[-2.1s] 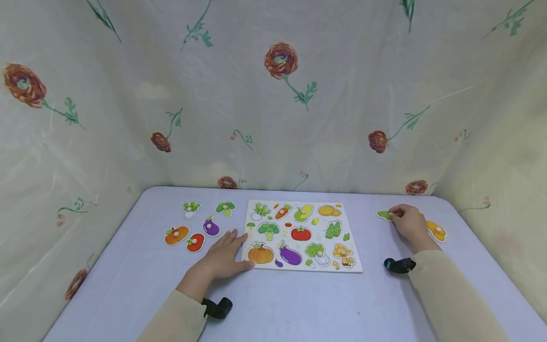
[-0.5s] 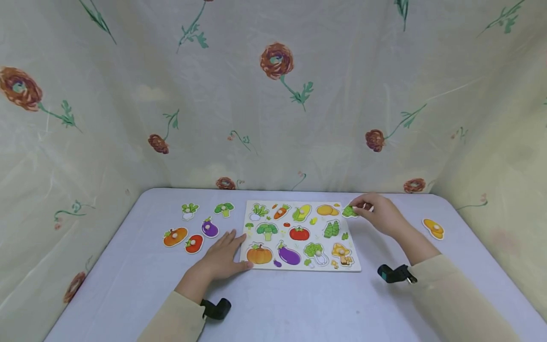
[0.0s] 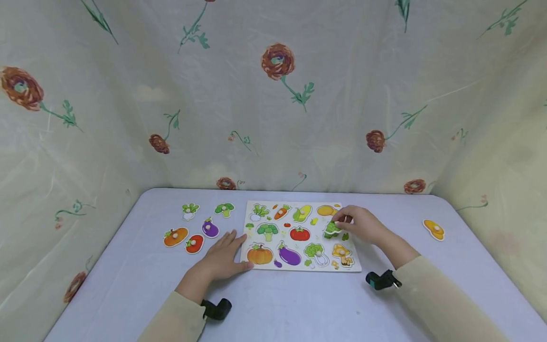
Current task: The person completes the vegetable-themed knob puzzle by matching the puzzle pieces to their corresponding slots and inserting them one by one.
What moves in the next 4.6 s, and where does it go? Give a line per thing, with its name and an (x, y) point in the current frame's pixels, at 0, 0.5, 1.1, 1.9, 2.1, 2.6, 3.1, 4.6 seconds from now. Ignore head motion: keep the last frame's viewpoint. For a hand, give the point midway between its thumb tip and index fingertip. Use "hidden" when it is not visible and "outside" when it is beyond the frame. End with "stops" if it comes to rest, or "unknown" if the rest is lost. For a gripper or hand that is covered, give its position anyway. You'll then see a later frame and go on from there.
right hand: (341, 220) (337, 225) (337, 225) (353, 214) (365, 210) (398, 203) (427, 207) (435, 224)

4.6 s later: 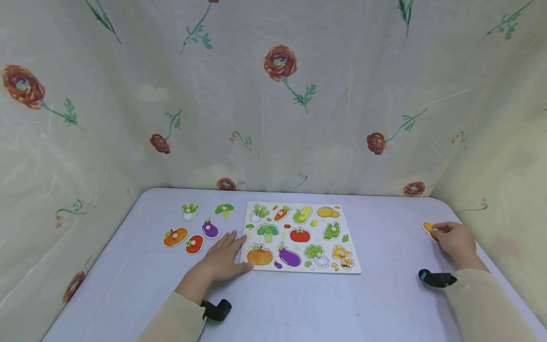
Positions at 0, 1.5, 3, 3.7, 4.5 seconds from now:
yellow-orange potato puzzle piece: (432, 231) (369, 196) (328, 211) stops
right hand: (434, 226) (372, 194) (333, 208) (331, 208) (346, 213)

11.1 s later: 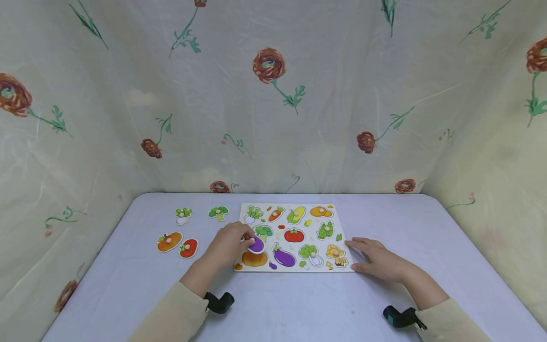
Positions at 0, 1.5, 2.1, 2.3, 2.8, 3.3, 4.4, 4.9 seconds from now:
purple eggplant puzzle piece: (254, 243) (285, 257) stops
left hand: (267, 237) (292, 251) (292, 251) (289, 246) (256, 230) (221, 227) (206, 242) (205, 242)

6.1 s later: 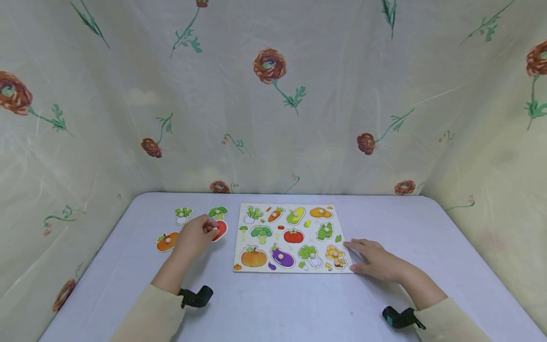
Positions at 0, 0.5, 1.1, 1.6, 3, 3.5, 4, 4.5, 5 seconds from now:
red tomato puzzle piece: (218, 230) (252, 230) (280, 234) (291, 236) stops
left hand: (232, 226) (265, 225) (291, 227) (302, 229) (304, 228) (294, 219) (262, 205) (238, 202) (235, 206)

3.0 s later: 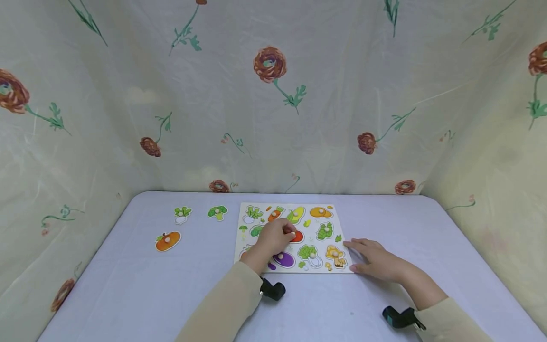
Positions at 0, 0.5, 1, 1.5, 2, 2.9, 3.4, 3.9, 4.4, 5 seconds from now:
green broccoli puzzle piece: (217, 212) (217, 212) (217, 212) (217, 212) (218, 210) (219, 212) (223, 211) (243, 220) (257, 229) (262, 233)
left hand: (304, 228) (294, 219) (262, 204) (238, 201) (235, 206) (233, 208) (236, 206) (254, 215) (269, 223) (274, 227)

